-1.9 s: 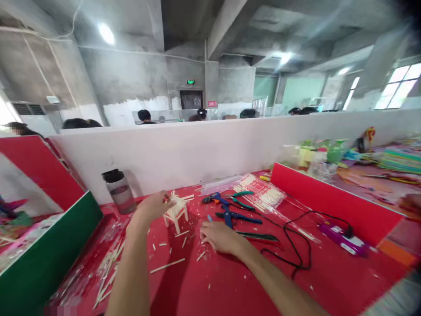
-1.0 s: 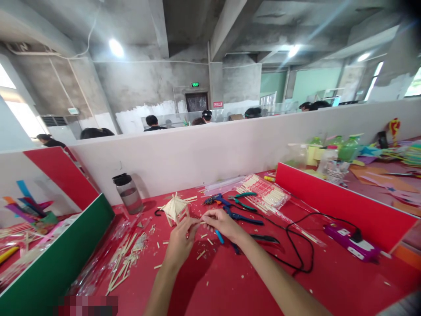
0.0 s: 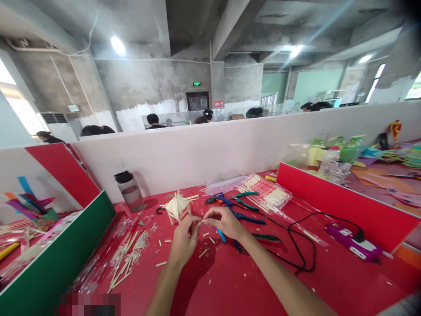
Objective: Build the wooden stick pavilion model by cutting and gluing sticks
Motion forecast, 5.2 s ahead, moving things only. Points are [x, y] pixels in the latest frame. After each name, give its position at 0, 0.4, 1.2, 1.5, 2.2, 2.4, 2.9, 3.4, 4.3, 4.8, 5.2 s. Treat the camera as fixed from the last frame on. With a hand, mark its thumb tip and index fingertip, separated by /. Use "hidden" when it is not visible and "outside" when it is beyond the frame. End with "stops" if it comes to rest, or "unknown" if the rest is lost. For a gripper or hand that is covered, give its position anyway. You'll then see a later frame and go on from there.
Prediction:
short wooden stick: [201, 221] [207, 234] [204, 222] [203, 221] [204, 224] [204, 225] [206, 221] [211, 230] hidden hidden hidden
left hand: [199, 224]/[202, 223] [199, 239]/[202, 241] [201, 227]/[205, 219] [199, 224]/[203, 224] [202, 226]/[204, 227] [202, 227]/[205, 226] [202, 239]/[204, 239] [196, 236]/[199, 239] [195, 233]/[200, 234] [194, 235]/[199, 235] [194, 230]/[198, 231]
right hand: [204, 220]/[205, 221] [212, 238]/[213, 236] [207, 225]/[206, 225] [208, 221]/[205, 221] [206, 221]/[208, 224] [206, 222]/[207, 224] [208, 220]/[208, 222] [212, 226]/[210, 227] [210, 233]/[207, 233] [209, 232]/[208, 232] [206, 236]/[206, 236]

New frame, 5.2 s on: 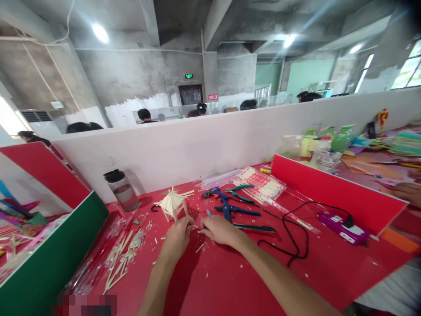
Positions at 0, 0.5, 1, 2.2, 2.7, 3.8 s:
short wooden stick: hidden [202, 213] [198, 215] [196, 214] [196, 214] [192, 214]
short wooden stick: hidden [196, 218] hidden hidden hidden [199, 232]
left hand: [189, 226]/[194, 227] [192, 220]/[195, 221] [193, 218]/[196, 218] stops
right hand: [202, 231]/[202, 231] [204, 210]/[203, 213] [201, 215]/[200, 217] [198, 215]/[196, 220] [197, 216]/[196, 221] [221, 221]/[233, 209]

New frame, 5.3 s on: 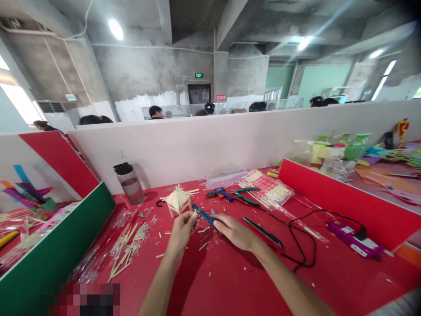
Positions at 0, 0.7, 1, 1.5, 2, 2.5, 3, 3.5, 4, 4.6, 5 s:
right hand: [214, 221]/[206, 218] [212, 222]/[203, 217] [213, 221]/[204, 217] [213, 223]/[203, 217] [214, 222]/[206, 218] [214, 220]/[206, 218] [214, 219]/[211, 223] [215, 219]/[215, 228] [214, 218]/[214, 224] [212, 220]/[212, 222] [213, 219]/[211, 226]

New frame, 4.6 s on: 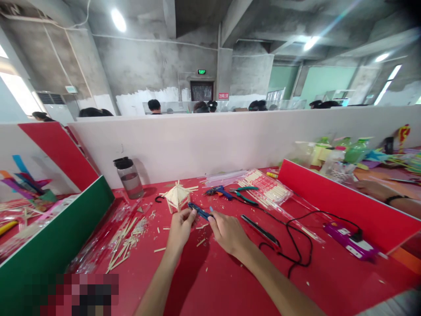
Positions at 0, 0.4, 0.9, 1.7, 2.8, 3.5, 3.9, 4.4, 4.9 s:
dark blue cutting pliers: [203, 213] [204, 213] [204, 213] [204, 215] [223, 200] [226, 199] [226, 199] [225, 199] [212, 215]
short wooden stick: [193, 210] [194, 210] [194, 209] [195, 213] [211, 219] [212, 215] [213, 214] [211, 213] [200, 207]
left hand: [199, 209]/[198, 220] [200, 210]/[200, 219] [200, 212]/[198, 220] [201, 212]/[200, 220] [215, 222]/[213, 232] [208, 222]/[210, 223] [210, 222]/[213, 222] [207, 221]/[210, 220] [199, 214]/[200, 213]
right hand: [211, 217]/[210, 219] [212, 216]/[210, 223] [212, 216]/[212, 224] [213, 217]/[215, 223] [213, 215]/[213, 209] [216, 211]/[214, 204] [216, 211]/[215, 204] [219, 206]/[215, 205] [215, 210]/[208, 222]

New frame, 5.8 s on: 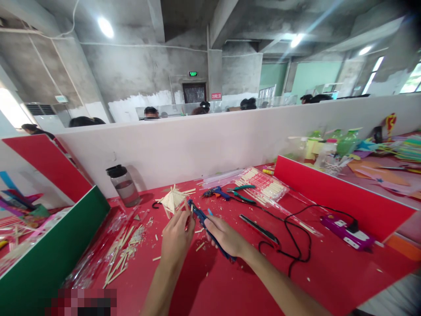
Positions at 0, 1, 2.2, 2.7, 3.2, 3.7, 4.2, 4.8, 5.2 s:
dark blue cutting pliers: [203, 219] [202, 219] [226, 210] [232, 210] stops
short wooden stick: [191, 209] [192, 210] [200, 212] [205, 218] [201, 221] [202, 219] stops
left hand: [191, 217]/[193, 218] [192, 217]/[195, 217] [201, 216]/[202, 220] [206, 221]/[208, 225] [201, 223]/[204, 225] [200, 223]/[202, 226] [199, 222]/[202, 223] [201, 222]/[205, 224] [202, 223]/[205, 225]
right hand: [204, 219]/[206, 232] [205, 218]/[208, 234] [225, 215]/[227, 205] [208, 214]/[207, 215] [204, 216]/[205, 218] [205, 217]/[206, 221] [205, 220]/[205, 223] [205, 216]/[204, 219] [205, 216]/[204, 218]

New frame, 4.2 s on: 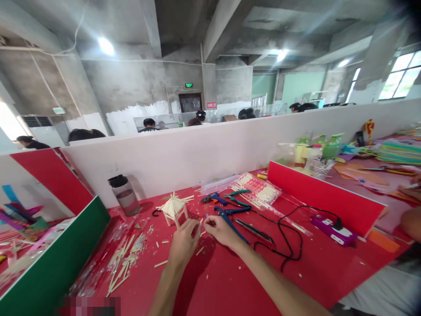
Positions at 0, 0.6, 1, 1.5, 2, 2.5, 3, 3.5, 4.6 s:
short wooden stick: [200, 222] [201, 222] [202, 223] [203, 223] [204, 225] [201, 224] [201, 222] [201, 224] [197, 237]
left hand: [199, 227]/[201, 228] [201, 226]/[204, 228] [201, 227]/[204, 230] [201, 227]/[207, 222] [203, 230]/[205, 229] [202, 225]/[204, 224] [200, 222]/[202, 222] [199, 223]/[201, 230] [186, 242]/[190, 241]
right hand: [204, 225]/[204, 228] [204, 221]/[203, 224] [204, 220]/[203, 223] [204, 220]/[204, 223] [203, 224]/[205, 226] [205, 225]/[206, 221] [204, 222]/[206, 220] [203, 224]/[205, 221] [201, 235]/[201, 237]

